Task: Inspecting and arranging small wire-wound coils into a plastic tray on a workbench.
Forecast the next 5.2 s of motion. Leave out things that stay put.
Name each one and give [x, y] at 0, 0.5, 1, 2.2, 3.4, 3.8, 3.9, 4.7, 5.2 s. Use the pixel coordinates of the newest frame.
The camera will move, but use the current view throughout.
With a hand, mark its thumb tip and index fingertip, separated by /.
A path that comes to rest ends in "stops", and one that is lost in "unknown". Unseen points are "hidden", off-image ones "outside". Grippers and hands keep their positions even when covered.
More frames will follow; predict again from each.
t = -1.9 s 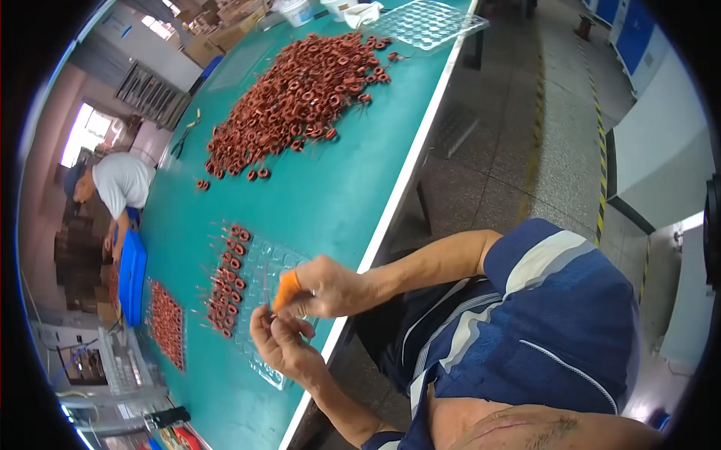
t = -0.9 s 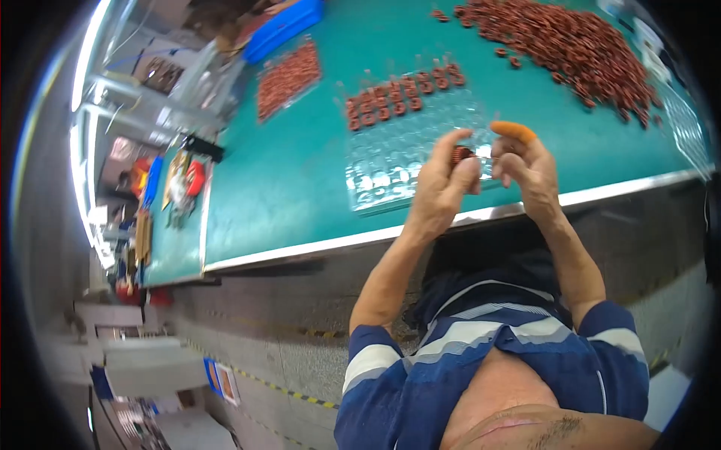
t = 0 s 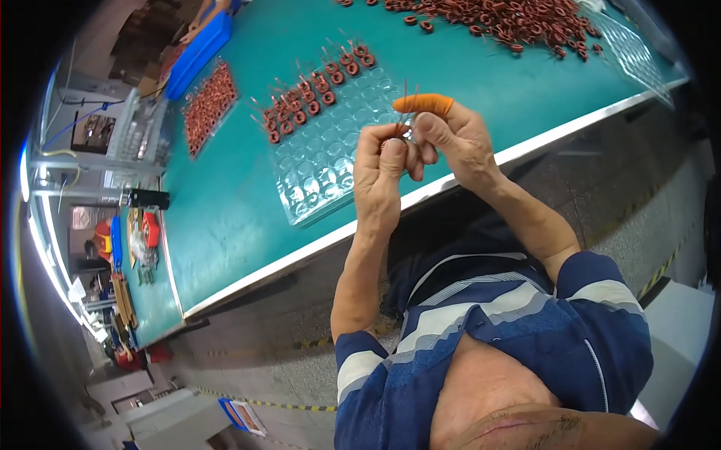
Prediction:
copper wire-wound ring coil: [399, 130] [396, 129] [389, 136] [346, 83] [353, 82] stops
copper wire-wound ring coil: hidden hidden hidden hidden [423, 24] [421, 46] [424, 89] [408, 135] [411, 128]
left hand: [395, 138]/[407, 130] [391, 134]/[399, 131] [385, 140]/[395, 132] [360, 147]/[342, 135] [381, 150]/[378, 142] [397, 96]/[407, 84] [404, 92]/[414, 77] [387, 126]/[419, 128] [414, 127]/[424, 121]
right hand: [423, 115]/[401, 109] [410, 111]/[398, 118] [415, 109]/[405, 117] [342, 67]/[341, 62] [428, 27]/[422, 20] [424, 46]/[418, 27] [416, 91]/[402, 62] [427, 130]/[410, 115] [432, 119]/[428, 108]

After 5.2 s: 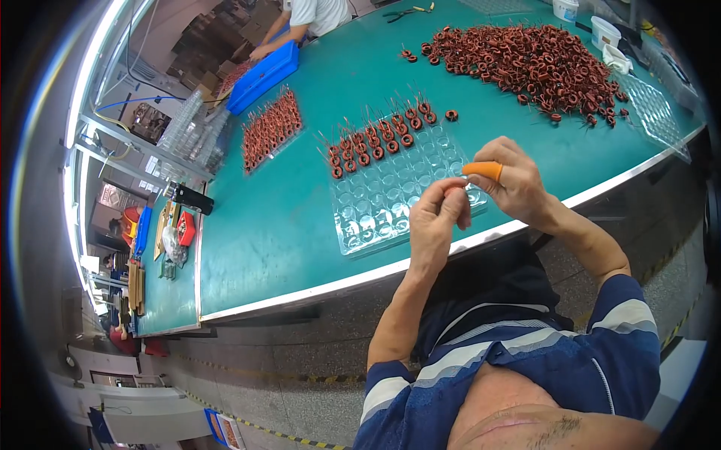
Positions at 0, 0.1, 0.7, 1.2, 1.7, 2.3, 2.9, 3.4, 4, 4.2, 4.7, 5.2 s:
copper wire-wound ring coil: [455, 189] [454, 185] [435, 183] [435, 189] [441, 203] [439, 207] [447, 204] [445, 202] [436, 209] [436, 213] [427, 216] [411, 112]
left hand: [457, 188]/[466, 183] [447, 177]/[457, 176] [444, 184]/[441, 164] [446, 192]/[440, 177] [452, 208]/[444, 192] [443, 202]/[447, 191] [451, 199]/[459, 197] [457, 205]/[449, 187] [446, 213]/[436, 201] [434, 209]/[436, 197] [423, 213]/[433, 206] [436, 215]/[424, 198]
right hand: [473, 183]/[471, 173] [472, 185]/[472, 177] [460, 171]/[454, 171] [465, 164]/[458, 167] [451, 169]/[448, 175] [451, 187]/[450, 185] [460, 177]/[453, 175] [457, 183]/[458, 193] [454, 196]/[455, 200] [448, 194]/[449, 200] [439, 197]/[442, 174] [429, 101]/[426, 94]

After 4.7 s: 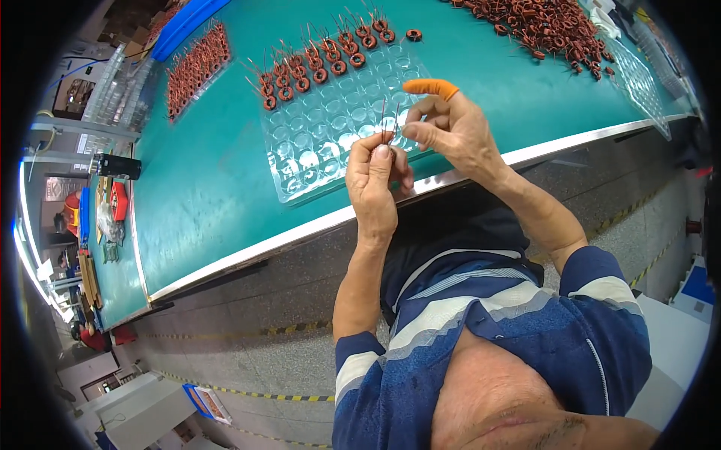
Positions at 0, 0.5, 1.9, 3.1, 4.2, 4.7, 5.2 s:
copper wire-wound ring coil: [386, 150] [384, 22] [323, 69] stops
copper wire-wound ring coil: [413, 35] [413, 35] [429, 40] [398, 120] [404, 107] [417, 109] [447, 152]
clear plastic tray partly filled with coils: [346, 111] [346, 111] [301, 117] stops
left hand: [383, 145]/[394, 137] [398, 149]/[381, 128] [345, 164]/[333, 126] [411, 123]/[399, 107] [395, 94]/[398, 92] [416, 98]/[422, 94] [448, 159]/[451, 138]
right hand: [404, 126]/[406, 98] [394, 12]/[389, 6] [425, 46]/[422, 38] [407, 99]/[402, 99] [424, 87]/[415, 90] [444, 100]/[426, 109] [475, 155]/[483, 136]

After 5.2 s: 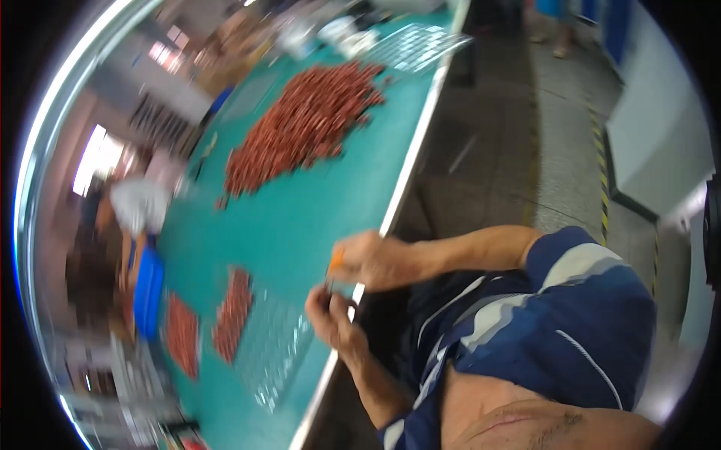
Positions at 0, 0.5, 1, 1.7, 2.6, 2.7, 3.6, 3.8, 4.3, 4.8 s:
copper wire-wound ring coil: [328, 294] [341, 304] [308, 306] [309, 305] [280, 274] [276, 272] [269, 263] stops
left hand: [332, 297]/[323, 284] [346, 301]/[342, 291] [312, 301]/[303, 294] [309, 308]/[303, 298] [308, 306]/[284, 297] [311, 303]/[288, 294] [331, 282]/[313, 273] [339, 284]/[316, 274] [340, 289]/[317, 277] [349, 253]/[327, 241]
right hand: [336, 283]/[328, 270] [335, 283]/[337, 283] [317, 278]/[319, 280] [313, 286]/[321, 289] [273, 268]/[268, 250] [269, 266]/[264, 249] [289, 218]/[276, 202] [361, 190]/[350, 175] [370, 184]/[365, 179] [439, 305]/[436, 305]

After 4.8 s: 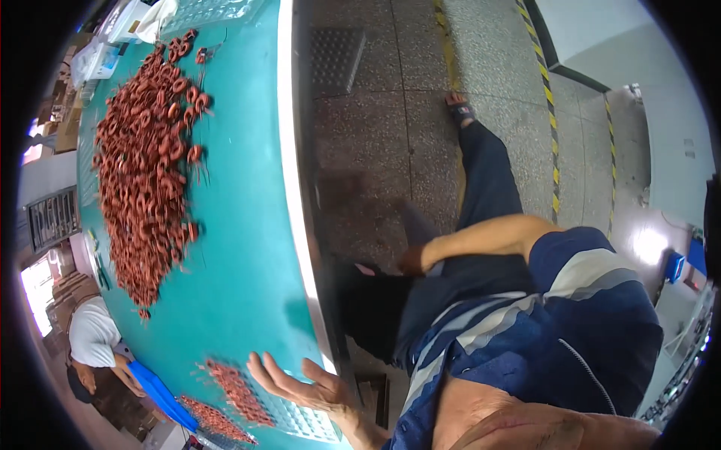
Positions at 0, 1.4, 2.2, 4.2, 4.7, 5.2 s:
copper wire-wound ring coil: [142, 315] [142, 315] [140, 306] [227, 230] [224, 229] [222, 228]
left hand: [300, 360]/[269, 354] [285, 350]/[263, 362] [277, 275]/[246, 295] unknown
right hand: [404, 276]/[400, 274] [414, 177]/[409, 179] [147, 311]/[136, 312] [235, 233]/[215, 240] [240, 260]/[215, 274] [242, 246]/[245, 256]

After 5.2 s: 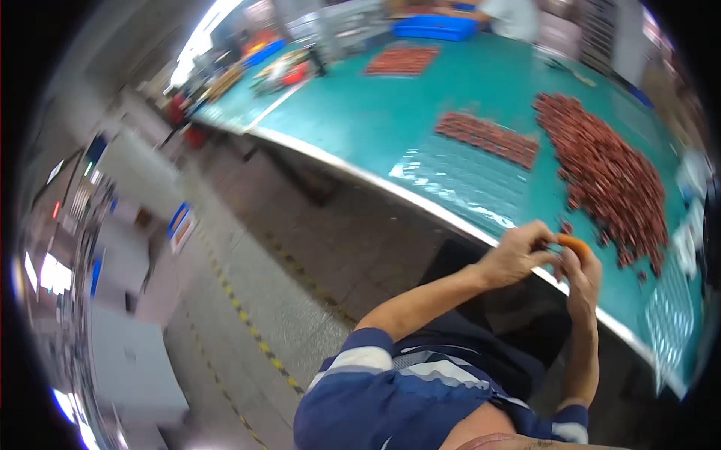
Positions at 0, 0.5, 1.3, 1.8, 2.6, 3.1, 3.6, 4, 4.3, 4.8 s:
copper wire-wound ring coil: hidden hidden [570, 261] [569, 249] [565, 246] [560, 261] [554, 276] [566, 269] [561, 265] [556, 261]
left hand: [550, 258]/[548, 243] [540, 270]/[546, 261] [559, 248]/[556, 246] [561, 260]/[570, 247] [570, 254]/[572, 244] [546, 257]/[552, 254] [545, 277]/[549, 266] [553, 258]/[557, 259] [554, 260]/[557, 271] [554, 265]/[556, 255]
right hand: [567, 249]/[557, 240] [565, 261]/[552, 259] [571, 260]/[577, 258] [577, 266]/[584, 261] [581, 247]/[570, 240] [576, 256]/[577, 244] [569, 266]/[560, 270] [578, 265]/[565, 266] [577, 268]/[574, 263] [578, 269]/[571, 271]

